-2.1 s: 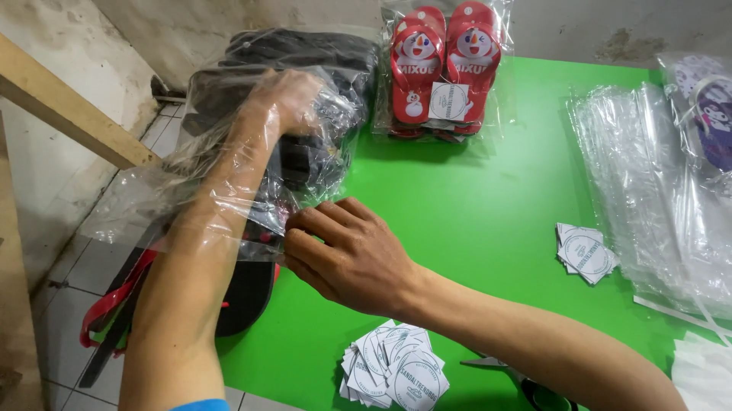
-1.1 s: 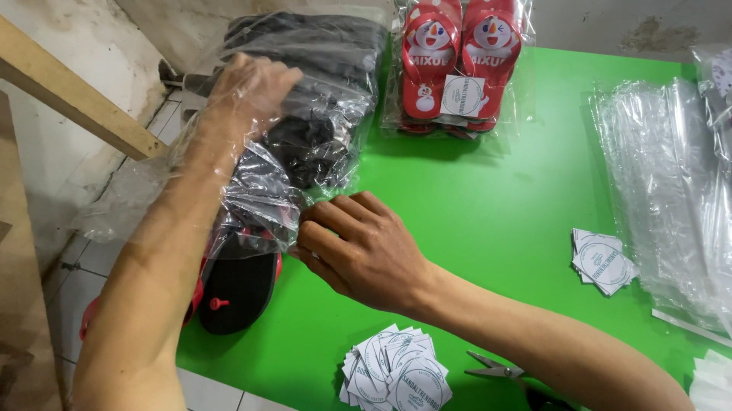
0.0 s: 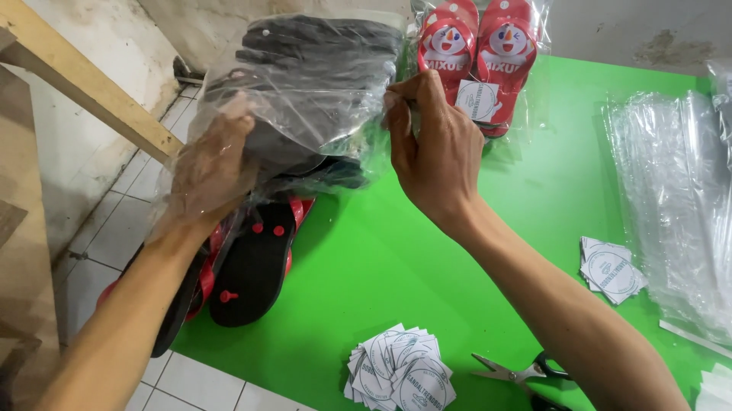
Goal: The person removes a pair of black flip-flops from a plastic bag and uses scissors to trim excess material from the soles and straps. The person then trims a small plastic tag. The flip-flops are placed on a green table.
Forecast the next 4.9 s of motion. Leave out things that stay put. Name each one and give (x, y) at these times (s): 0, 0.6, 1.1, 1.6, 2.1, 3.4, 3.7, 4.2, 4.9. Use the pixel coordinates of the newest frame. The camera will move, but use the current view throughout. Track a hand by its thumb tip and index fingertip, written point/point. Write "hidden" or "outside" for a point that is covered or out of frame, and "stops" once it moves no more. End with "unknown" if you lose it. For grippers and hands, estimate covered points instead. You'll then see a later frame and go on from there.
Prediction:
black Kuromi flip-flop: (292, 143) (345, 170) (565, 202) (620, 175) (594, 166) (562, 168) (558, 156) (525, 187) (507, 190)
black Kuromi flip-flop: (307, 114) (428, 61) outside outside outside (531, 213) stops
black-handled scissors: (530, 376) (530, 376) (530, 376) (530, 376) (530, 376) (513, 368) (580, 369) (549, 305) (535, 302)
left hand: (249, 144)/(253, 123) (348, 201)/(316, 137) (611, 139)/(579, 66) (558, 259)/(571, 170) (497, 221)/(489, 194) (536, 200)/(541, 176) (523, 232)/(519, 256) (492, 271)/(481, 282) (481, 272)/(467, 283)
right hand: (398, 97)/(400, 100) (438, 96)/(426, 73) (599, 202)/(572, 174) (646, 195)/(636, 178) (697, 173)/(684, 173) (536, 397)/(516, 353) (597, 408)/(571, 351) (522, 332)/(559, 289) (516, 307)/(541, 285)

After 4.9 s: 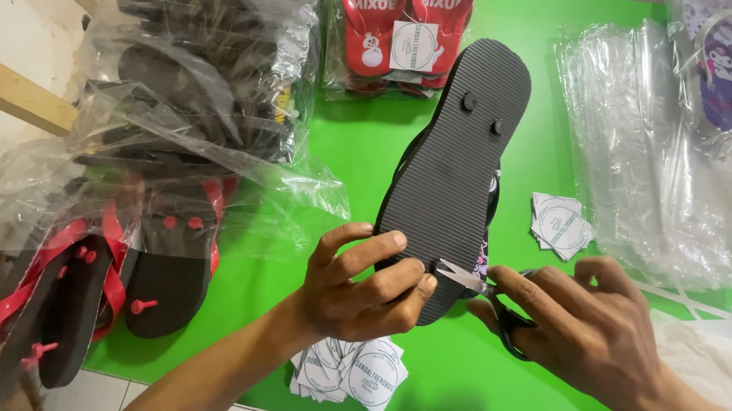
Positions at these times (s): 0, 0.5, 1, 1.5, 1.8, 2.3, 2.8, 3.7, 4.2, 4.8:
black Kuromi flip-flop: (454, 177) (451, 182) (441, 187) (439, 192) (427, 219) (441, 222) (436, 229) stops
black-handled scissors: (494, 297) (491, 298) (486, 291) (488, 295) (493, 296) (497, 300) (512, 291) (511, 302) (511, 298) (515, 297)
left hand: (428, 280)/(414, 294) (426, 279)/(410, 293) (425, 278)/(415, 290) (424, 277)/(417, 287) (419, 267)/(421, 270) (426, 274)/(446, 245) (427, 274)/(442, 249) (429, 284)/(445, 254) (426, 281)/(442, 254) (433, 282)/(446, 252)
right hand: (475, 303)/(500, 278) (480, 297)/(501, 279) (474, 301)/(492, 279) (472, 306)/(496, 283) (472, 308)/(502, 279) (484, 314)/(505, 282) (499, 312)/(517, 272) (522, 303)/(531, 270) (527, 298)/(528, 263) (533, 303)/(542, 264)

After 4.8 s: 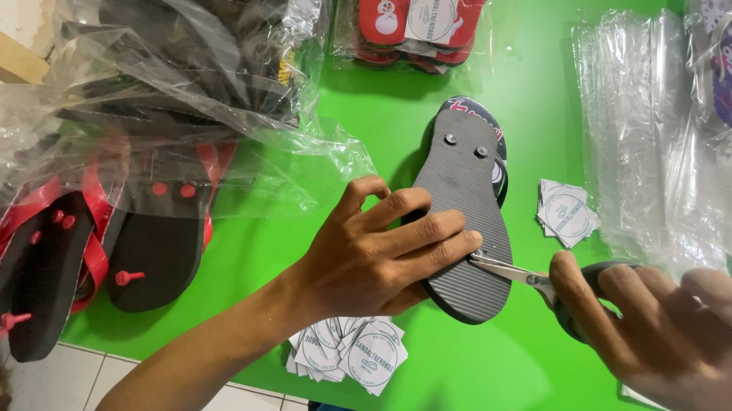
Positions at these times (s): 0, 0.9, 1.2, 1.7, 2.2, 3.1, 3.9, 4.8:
black Kuromi flip-flop: (463, 212) (467, 213) (466, 213) (491, 228) (524, 224) (535, 220) (538, 232) (539, 254)
black-handled scissors: (543, 284) (547, 289) (546, 290) (614, 198) (666, 204) (659, 252) (581, 319) (592, 323)
left hand: (456, 266)/(473, 236) (458, 259)/(477, 239) (455, 258)/(475, 240) (483, 311)/(489, 305) (482, 329)/(497, 311) (566, 263)/(550, 222) (550, 272)/(550, 227) (536, 295)/(540, 242)
right hand: (553, 292)/(566, 252) (545, 294)/(569, 264) (556, 293)/(567, 267) (577, 214)/(563, 181) (603, 224)/(603, 184) (578, 267)/(602, 213) (556, 389)/(550, 293) (557, 375)/(569, 302)

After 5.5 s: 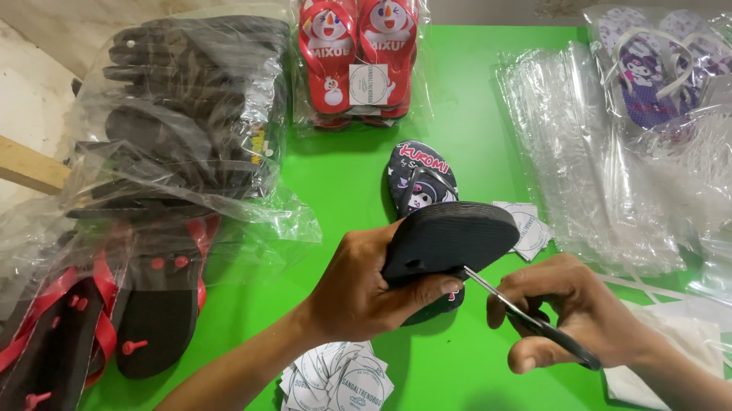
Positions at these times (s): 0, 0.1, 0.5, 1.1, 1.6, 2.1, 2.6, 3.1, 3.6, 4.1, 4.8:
black Kuromi flip-flop: (446, 249) (441, 249) (433, 259) (425, 258) (423, 258) (419, 261) (409, 250) (406, 246) (404, 244) (401, 241) (415, 252)
black-handled scissors: (528, 317) (524, 315) (516, 312) (491, 302) (485, 287) (512, 284) (509, 286) (507, 273) (506, 280) (499, 338) (504, 293)
left hand: (456, 280)/(459, 237) (454, 278)/(454, 246) (453, 276)/(451, 260) (445, 265)/(445, 242) (443, 258)/(444, 242) (440, 251)/(435, 238) (429, 239)/(424, 226) (426, 233)/(422, 216) (420, 231)/(421, 212) (407, 222)/(409, 219) (423, 233)/(422, 241)
right hand: (519, 364)/(494, 339) (514, 363)/(488, 335) (513, 361)/(479, 334) (454, 330)/(473, 285) (451, 315)/(479, 273) (483, 327)/(480, 296) (474, 326)/(482, 281) (474, 275)/(511, 262) (479, 281)/(506, 266) (464, 345)/(490, 325) (473, 331)/(485, 269)

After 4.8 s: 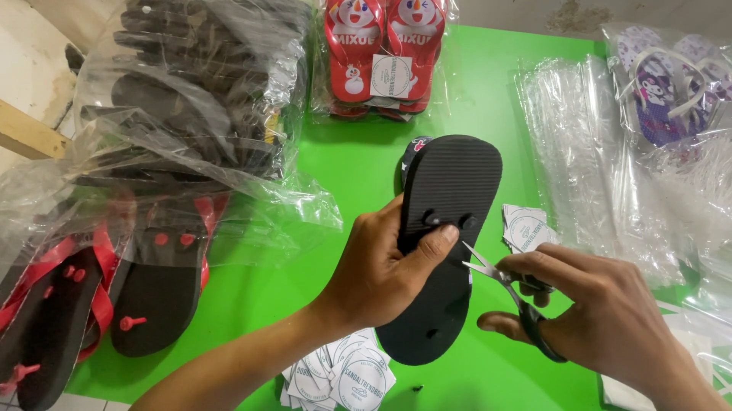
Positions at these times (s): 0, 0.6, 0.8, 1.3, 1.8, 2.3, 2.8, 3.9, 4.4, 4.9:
black Kuromi flip-flop: (440, 249) (450, 268) (448, 268) (443, 262) (485, 268) (521, 261) (526, 281) (517, 257) (480, 272) (504, 303)
black-handled scissors: (517, 297) (527, 288) (522, 284) (515, 289) (586, 328) (597, 338) (594, 339) (570, 313) (561, 275) (577, 302)
left hand: (451, 231)/(448, 238) (440, 242)/(459, 198) (434, 241)/(453, 217) (437, 238)/(449, 213) (489, 278)/(465, 263) (502, 286)/(500, 251) (503, 307)/(501, 273) (496, 271)/(493, 240) (475, 233)/(450, 207) (477, 252)/(480, 198)
right hand: (484, 332)/(500, 272) (526, 326)/(500, 302) (527, 321)/(501, 307) (492, 330)/(484, 289) (563, 383)/(532, 318) (584, 391)/(560, 331) (601, 394)/(552, 334) (538, 361)/(527, 261) (526, 308)/(519, 241) (533, 312)/(523, 269)

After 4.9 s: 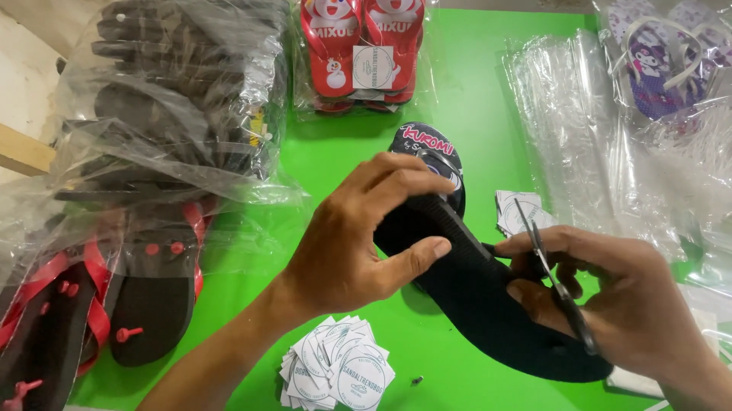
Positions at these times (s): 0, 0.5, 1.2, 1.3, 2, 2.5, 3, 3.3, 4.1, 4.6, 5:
black Kuromi flip-flop: (480, 291) (498, 309) (547, 217) (556, 211) (546, 233) (565, 229) (563, 234) (568, 222) (554, 186) (489, 285) (468, 290)
black-handled scissors: (557, 285) (568, 295) (577, 342) (550, 317) (553, 315) (536, 306) (537, 304) (538, 303) outside (582, 217) (564, 221)
left hand: (446, 241)/(447, 187) (459, 272)/(452, 228) (454, 243)/(447, 195) (457, 250)/(449, 200) (462, 269)/(461, 226) (464, 271)/(464, 224) (463, 279)/(464, 244) (462, 268)/(457, 230) (452, 242)/(443, 211) (461, 253)/(456, 151) (461, 234)/(464, 207)
right hand: (515, 297)/(503, 255) (523, 311)/(516, 266) (554, 399)/(520, 311) (556, 375)/(500, 322) (547, 360)/(510, 326) (502, 348)/(525, 287) (512, 343)/(532, 284) (514, 365)/(522, 284) (652, 181)/(664, 154) (541, 233)/(522, 197) (514, 244)/(502, 203)

